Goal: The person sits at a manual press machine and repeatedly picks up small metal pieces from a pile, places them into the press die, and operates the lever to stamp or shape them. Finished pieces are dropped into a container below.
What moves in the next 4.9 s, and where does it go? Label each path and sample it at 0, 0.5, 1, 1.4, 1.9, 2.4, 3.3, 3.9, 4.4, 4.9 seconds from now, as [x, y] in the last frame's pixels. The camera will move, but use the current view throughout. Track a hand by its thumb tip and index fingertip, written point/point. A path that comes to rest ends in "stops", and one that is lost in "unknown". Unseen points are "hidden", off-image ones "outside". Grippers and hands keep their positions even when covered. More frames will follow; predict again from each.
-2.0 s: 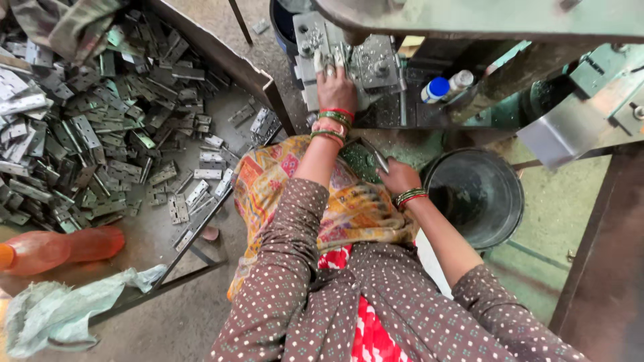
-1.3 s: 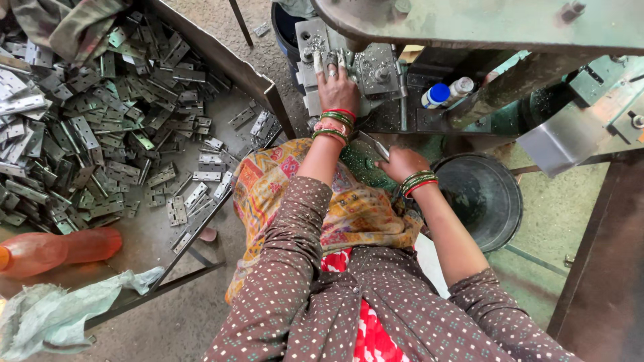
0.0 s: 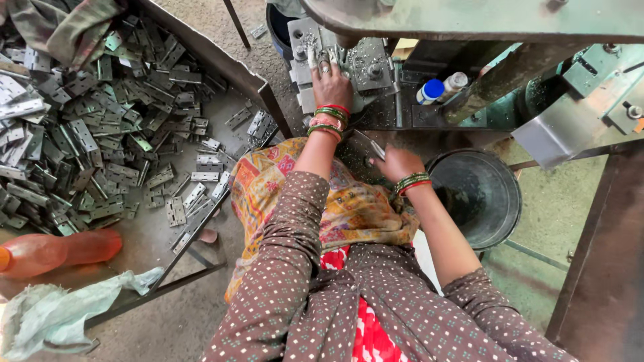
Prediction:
metal lever handle: [370, 145] [368, 152] [371, 160] [373, 147] [369, 162] [354, 148] [359, 132] [355, 139] [364, 147] [362, 147]
steel hinge: [331, 54] [325, 47] [328, 52] [331, 56] [317, 45] [322, 55] stops
steel hinge: hidden hidden hidden hidden hidden hidden [163, 180] [162, 193] [292, 105] [332, 103]
left hand: [341, 79]/[336, 78] [341, 80]/[337, 77] [341, 85]/[337, 83] [341, 92]/[340, 90] [334, 85]/[334, 85] [218, 219]/[201, 209] [164, 184]/[164, 182] [161, 204]/[141, 199] [287, 117]/[281, 98] [337, 130]/[330, 118]
right hand: [373, 165]/[390, 162] [373, 169]/[384, 168] [375, 175]/[384, 173] [377, 169]/[392, 164] [372, 173]/[383, 169] [371, 171]/[387, 161] [382, 158]/[400, 152] [379, 163]/[397, 155] [372, 166]/[387, 160] [367, 169]/[384, 160]

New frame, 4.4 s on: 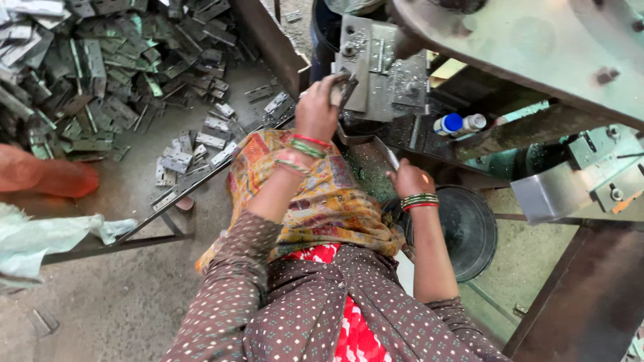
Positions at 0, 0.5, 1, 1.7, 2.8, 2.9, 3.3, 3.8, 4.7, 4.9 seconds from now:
metal lever handle: [386, 153] [385, 152] [384, 154] [382, 159] [375, 166] [375, 171] [378, 169] [384, 155] [376, 167] [380, 161]
steel hinge: [380, 54] [380, 54] [380, 54] [381, 47] [378, 36] [377, 40] [381, 37] [382, 25] hidden hidden
steel hinge: [344, 88] [375, 101] [374, 85] [376, 81] [373, 69] [372, 73] [376, 69] [377, 58] stops
left hand: [335, 98]/[336, 79] [371, 128]/[368, 114] [372, 105]/[369, 92] [373, 103]/[372, 94] [370, 91]/[368, 85] [369, 90]/[368, 85] [373, 92]/[371, 86] [377, 85]/[374, 79] [374, 83]/[374, 73] [372, 83]/[373, 74]
right hand: [389, 172]/[404, 171] [383, 173]/[400, 171] [383, 173]/[399, 173] [381, 179]/[395, 179] [372, 187]/[383, 187] [374, 187]/[387, 186] [376, 184]/[389, 183] [381, 178]/[397, 174] [374, 183]/[384, 182] [378, 180]/[391, 179]

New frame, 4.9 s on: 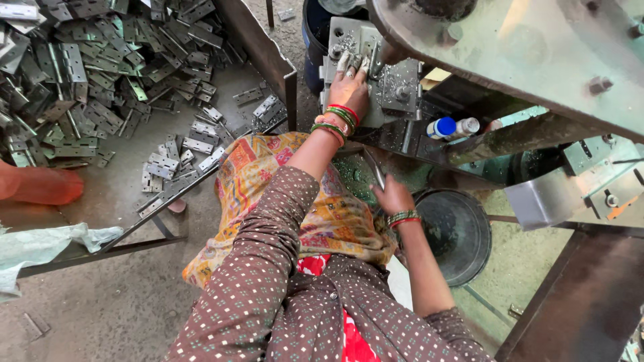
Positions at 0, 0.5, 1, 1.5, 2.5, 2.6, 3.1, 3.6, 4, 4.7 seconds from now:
steel hinge: [369, 58] [364, 55] [374, 119] [370, 100] [359, 86] [360, 85] [358, 82] [362, 64] [364, 58] [368, 58]
left hand: [362, 88]/[362, 78] [360, 88]/[360, 85] [367, 136]/[366, 123] [374, 113]/[364, 97] [362, 108]/[359, 101] [360, 107]/[358, 102] [361, 105]/[360, 100] [366, 88]/[363, 87] [365, 93]/[363, 92] [316, 133]/[314, 119]
right hand: [371, 186]/[385, 185] [367, 186]/[379, 185] [401, 160]/[410, 154] [402, 161]/[410, 156] [392, 164]/[401, 161] [391, 165]/[399, 163] [365, 186]/[380, 185] [371, 187]/[382, 186] [374, 185]/[391, 182] [378, 183]/[394, 175]

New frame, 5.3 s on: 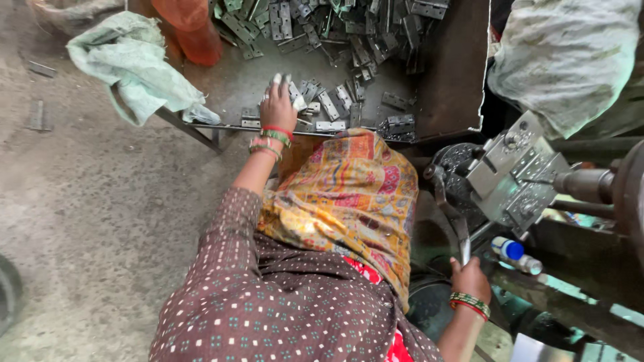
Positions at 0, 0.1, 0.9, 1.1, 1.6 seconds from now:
metal lever handle: [456, 221] [456, 223] [464, 225] [464, 229] [478, 245]
steel hinge: hidden hidden [292, 44] [352, 95] [518, 199]
left hand: [295, 101]/[285, 78] [299, 70]/[284, 49] [282, 51]/[272, 29] [341, 101]/[340, 80] [490, 205]/[503, 180]

